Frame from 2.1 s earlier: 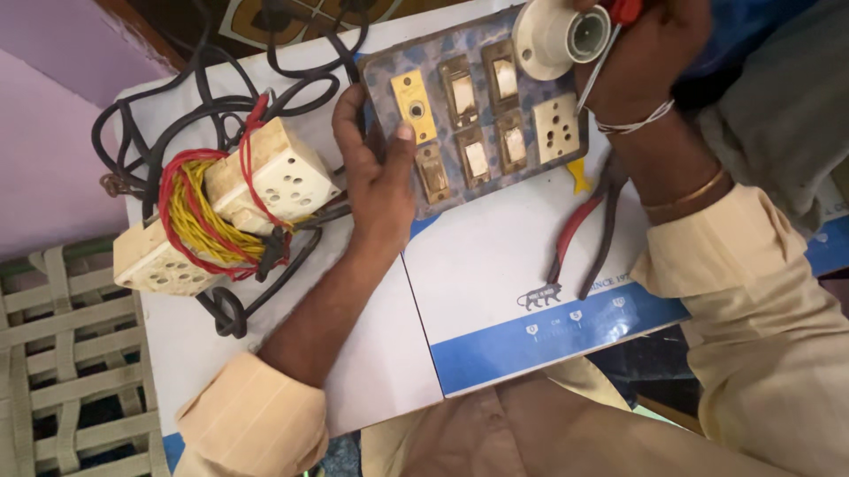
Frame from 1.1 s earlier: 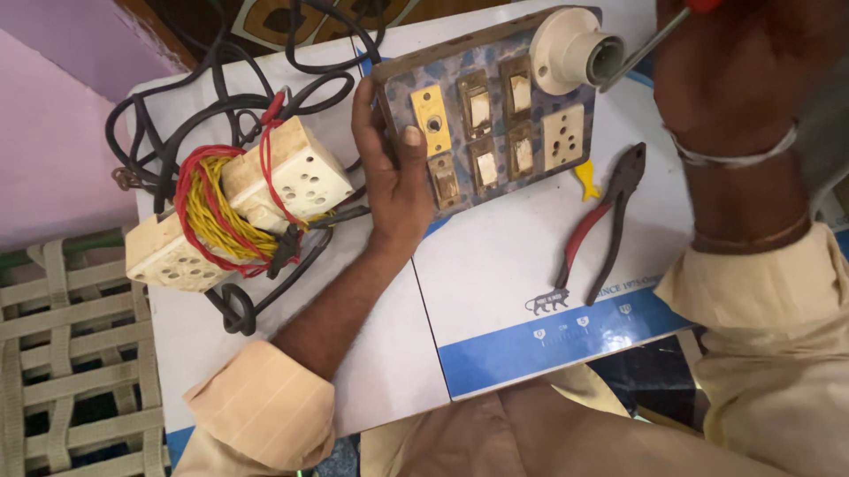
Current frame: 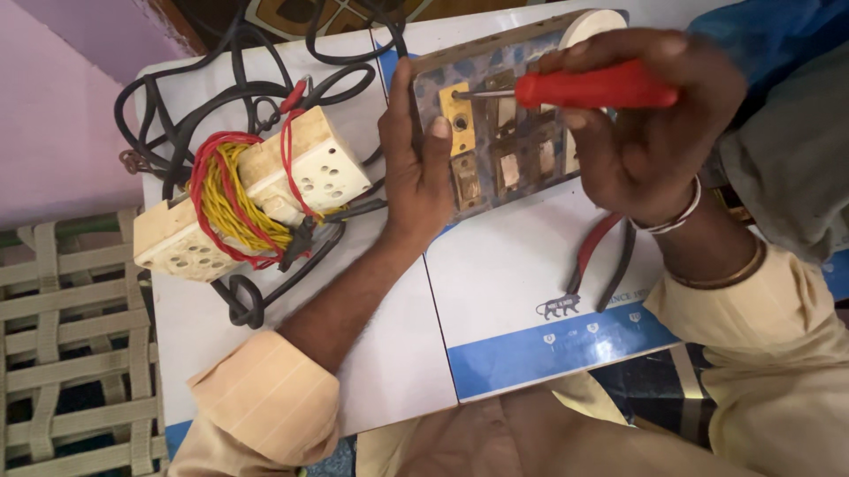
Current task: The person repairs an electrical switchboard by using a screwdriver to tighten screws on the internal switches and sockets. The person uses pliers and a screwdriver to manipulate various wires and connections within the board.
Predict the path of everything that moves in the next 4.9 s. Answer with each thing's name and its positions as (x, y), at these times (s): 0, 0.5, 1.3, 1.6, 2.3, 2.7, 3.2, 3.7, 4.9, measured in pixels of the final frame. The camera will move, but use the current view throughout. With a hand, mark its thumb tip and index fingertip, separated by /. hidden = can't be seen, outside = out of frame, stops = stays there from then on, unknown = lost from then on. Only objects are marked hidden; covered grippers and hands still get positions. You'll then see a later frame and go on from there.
red-handled screwdriver: (564, 90) (540, 115) (523, 122) (514, 131) (553, 156) (511, 227) stops
pliers with red and black handles: (605, 238) (605, 238) (605, 238) (605, 238) (605, 238) (605, 238) (636, 195) (658, 161) (584, 156)
right hand: (568, 103)/(652, 50) (560, 118)/(602, 88) (513, 137)/(556, 110) (509, 160)/(535, 130) (600, 158)/(622, 127) (570, 249)/(550, 216) (615, 281)/(576, 244) (774, 55)/(730, 61) (626, 166)/(645, 66)

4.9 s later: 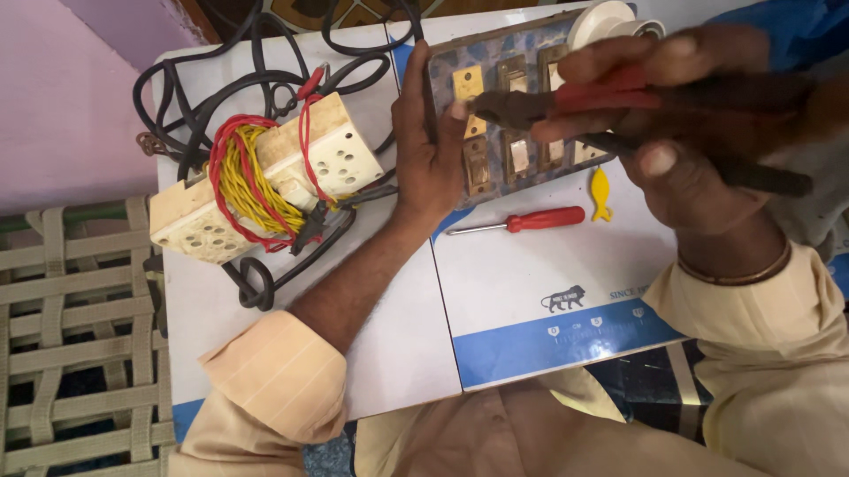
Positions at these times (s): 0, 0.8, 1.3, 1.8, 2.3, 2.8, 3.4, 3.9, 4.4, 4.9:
blue patterned switchboard with bulb holder: (523, 130) (505, 90) (530, 113) (531, 100) (534, 103) (526, 109) stops
red-handled screwdriver: (520, 223) (520, 223) (520, 223) (520, 223) (520, 223) (520, 223) (498, 223) (487, 254) (577, 158) (604, 135)
pliers with red and black handles: (610, 119) (651, 144) (611, 80) (608, 116) (630, 139) (534, 191) (581, 228) stops
right hand: (641, 147)/(664, 48) (682, 207)/(582, 200) (810, 57)/outside (762, 165)/(789, 43) (785, 194)/(711, 108) (560, 232)/(527, 194) (514, 233)/(513, 217) (491, 264)/(483, 245) (589, 161)/(569, 141) (574, 162)/(553, 146)

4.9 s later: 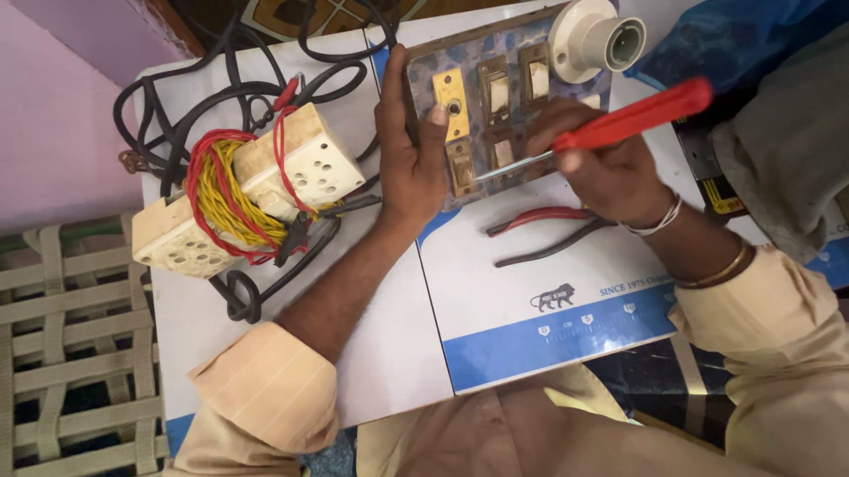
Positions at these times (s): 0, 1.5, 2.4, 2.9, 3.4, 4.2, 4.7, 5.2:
blue patterned switchboard with bulb holder: (511, 106) (509, 108) (497, 148) (509, 110) (509, 110) (506, 118) (512, 115) (529, 107)
red-handled screwdriver: (590, 135) (617, 151) (454, 137) (465, 247) (474, 237) stops
pliers with red and black handles: (573, 227) (573, 227) (573, 227) (573, 227) (547, 242) (602, 122) (486, 164) (363, 208)
left hand: (439, 112)/(397, 63) (439, 111)/(397, 63) (430, 105)/(393, 57) (428, 95)/(393, 54) (427, 99)/(393, 57) (430, 101)/(395, 60) (436, 97)/(402, 58) (448, 107)/(424, 66)
right hand: (560, 164)/(540, 148) (543, 138)/(548, 130) (470, 124)/(439, 103) (490, 249)/(458, 229) (552, 287)/(527, 216) (568, 161)/(555, 102) unknown

